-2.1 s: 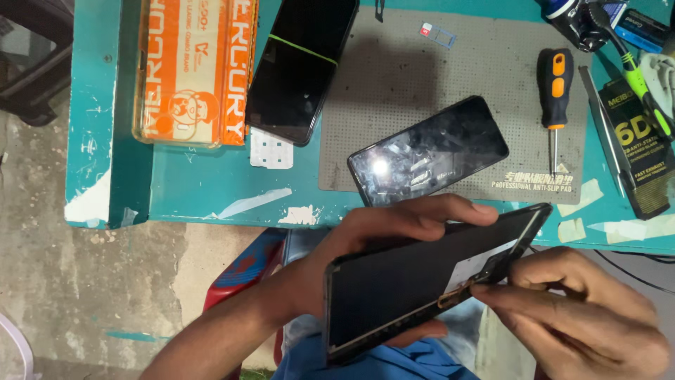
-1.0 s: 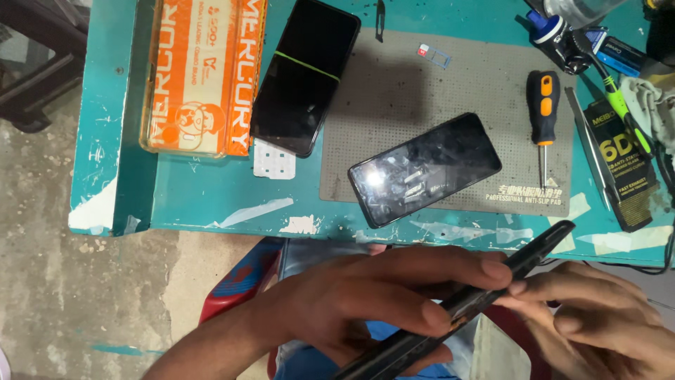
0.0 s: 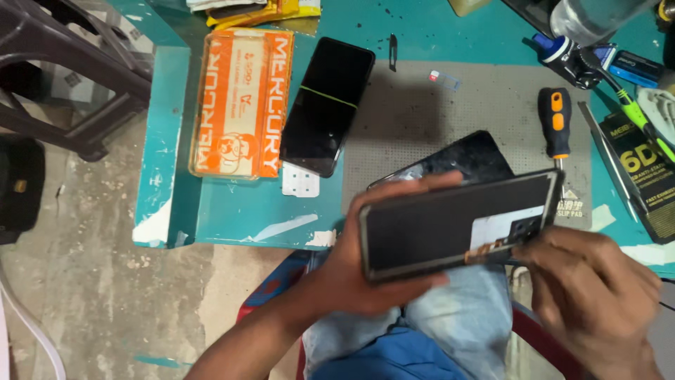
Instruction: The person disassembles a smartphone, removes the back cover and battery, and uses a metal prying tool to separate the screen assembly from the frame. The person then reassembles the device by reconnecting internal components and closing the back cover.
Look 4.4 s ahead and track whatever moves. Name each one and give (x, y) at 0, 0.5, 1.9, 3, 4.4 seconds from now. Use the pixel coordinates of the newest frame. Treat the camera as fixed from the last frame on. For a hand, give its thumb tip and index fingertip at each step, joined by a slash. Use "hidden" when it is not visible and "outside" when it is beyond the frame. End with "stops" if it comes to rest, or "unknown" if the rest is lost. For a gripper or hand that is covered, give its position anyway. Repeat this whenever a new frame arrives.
black phone back cover: (460, 226) (454, 197) (336, 144) stops
opened smartphone body: (448, 164) (448, 164) (444, 179) (447, 182) (458, 164)
left hand: (440, 286)/(414, 192) (439, 236)/(453, 217) (372, 183)/(364, 181) (370, 191)/(363, 187) (371, 192)/(359, 187)
right hand: (526, 259)/(525, 249) (523, 241)/(512, 232) (480, 186)/(471, 160) (501, 200)/(460, 174) (491, 196)/(480, 176)

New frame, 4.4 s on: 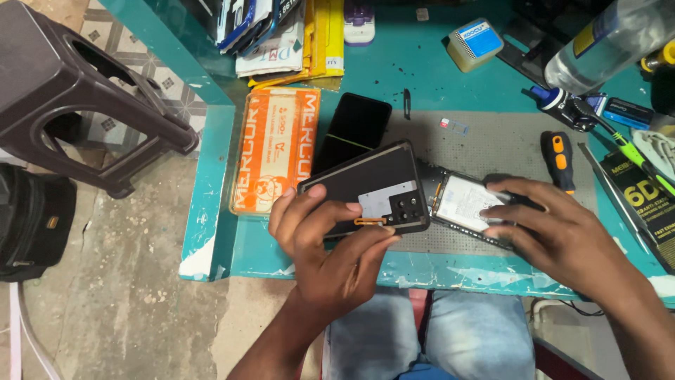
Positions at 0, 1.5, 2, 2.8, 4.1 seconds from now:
black phone back cover: (362, 191) (384, 199) (392, 197) (395, 203) (396, 205)
opened smartphone body: (469, 208) (483, 207) (489, 209) (495, 209) (489, 220)
left hand: (393, 235)/(383, 231) (409, 238)/(407, 239) (417, 236)/(413, 239) (422, 242)/(416, 243) (422, 246)/(419, 248)
right hand: (501, 238)/(490, 219) (483, 261)/(478, 228) (487, 252)/(479, 226) (511, 263)/(511, 229) (524, 241)/(521, 215)

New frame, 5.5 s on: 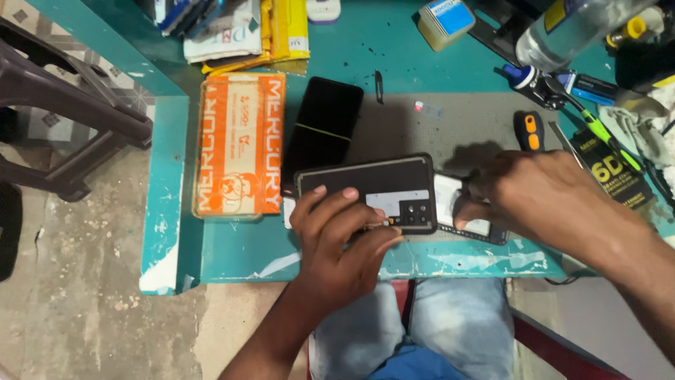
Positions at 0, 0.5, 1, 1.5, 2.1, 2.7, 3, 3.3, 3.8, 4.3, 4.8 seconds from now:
black phone back cover: (366, 195) (362, 190) (358, 193) (408, 212) (481, 228) (443, 203) (455, 195) (467, 216) (474, 231) (474, 241) (456, 224)
opened smartphone body: (454, 206) (442, 188) (450, 193) (453, 209) stops
left hand: (394, 236)/(394, 237) (387, 232)/(388, 226) (388, 230)/(386, 232) (415, 262)/(426, 265) (455, 263)/(444, 260) (414, 201)/(415, 198) (406, 201)/(420, 190) (411, 204)/(418, 182) (427, 214)/(427, 169) (424, 223)/(431, 203) (418, 222)/(429, 208)
right hand: (477, 222)/(481, 204) (459, 195)/(454, 168) (454, 205)/(457, 180) (486, 223)/(504, 174) (457, 280)/(547, 221) (481, 239)/(464, 202) (503, 209)/(484, 196) (512, 192)/(488, 206) (525, 201)/(488, 214) (513, 217)/(486, 224) (513, 237)/(513, 226)

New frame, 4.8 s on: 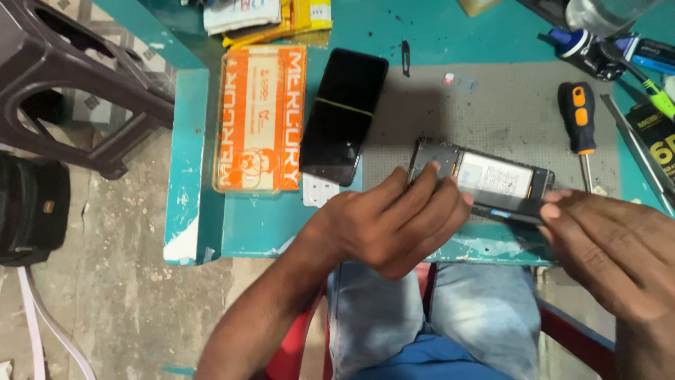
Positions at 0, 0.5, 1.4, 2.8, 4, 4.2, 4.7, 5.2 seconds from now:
black phone back cover: (483, 207) (485, 188) (490, 181) (485, 186) (467, 187) (472, 191) (478, 190) (477, 198)
left hand: (442, 202)/(455, 187) (449, 194)/(458, 174) (442, 190)/(452, 170) (437, 205)/(443, 186) (432, 213)/(424, 196) (437, 199)/(420, 187) (433, 206)/(419, 191) (423, 219)/(414, 202)
right hand: (546, 223)/(546, 211) (532, 209)/(536, 216) (494, 203)/(492, 199) (473, 208)/(483, 205) (481, 210)/(486, 214) (492, 209)/(490, 214) (486, 218)/(492, 180) (489, 238)/(503, 211)

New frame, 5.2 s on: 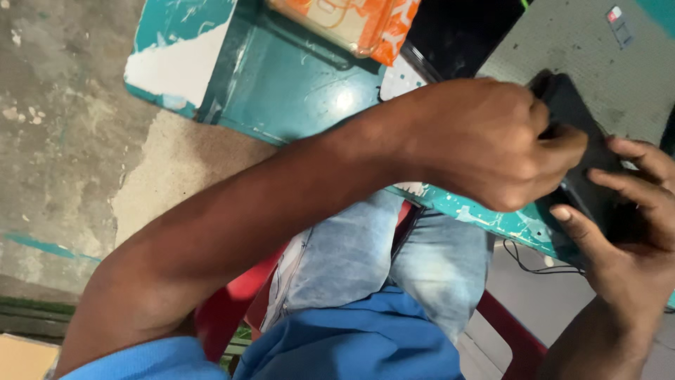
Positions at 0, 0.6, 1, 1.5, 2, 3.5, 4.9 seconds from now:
black phone back cover: (591, 164) (581, 160) (584, 155) (599, 182) (574, 153) (573, 160) (607, 186)
left hand: (521, 167)/(520, 142) (528, 147)/(524, 131) (533, 139)/(525, 124) (569, 173)/(587, 138) (512, 191)/(501, 164) (490, 170)/(507, 161) outside/(650, 157)
right hand: (548, 212)/(588, 188) (552, 195)/(590, 166) (554, 195)/(587, 162) (561, 191)/(598, 156) (554, 193)/(592, 168) (558, 195)/(591, 168) outside/(589, 185)

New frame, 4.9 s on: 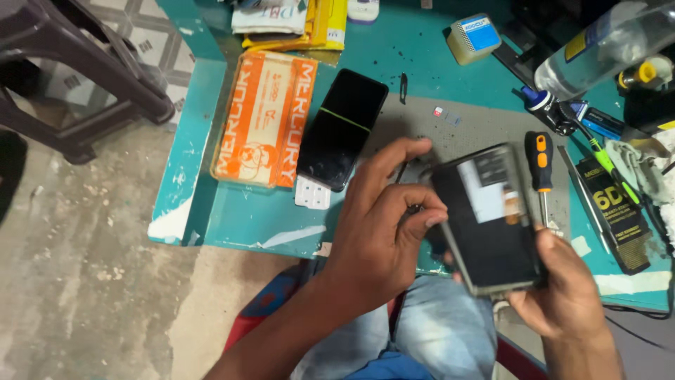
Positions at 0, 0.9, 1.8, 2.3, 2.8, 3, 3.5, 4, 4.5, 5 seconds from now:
black phone back cover: (488, 222) (415, 266) (408, 258) (407, 301) (401, 308) (399, 309) (396, 304) (387, 292) (368, 277) (367, 280)
left hand: (443, 215)/(429, 210) (403, 186)/(424, 192) (452, 246)/(452, 241) (428, 221)/(453, 222) (430, 222)/(454, 225) (430, 221)/(454, 223) (422, 218)/(449, 218) (397, 194)/(432, 199) (367, 171)/(407, 180) (380, 188)/(413, 187)
right hand: (548, 237)/(483, 223) (447, 279)/(439, 247) (477, 254)/(478, 239) (454, 254)/(452, 240) (456, 268)/(439, 247) (463, 269)/(435, 249) (461, 272)/(440, 258) (477, 251)/(469, 239) (439, 288)/(419, 263) (431, 295)/(412, 274)

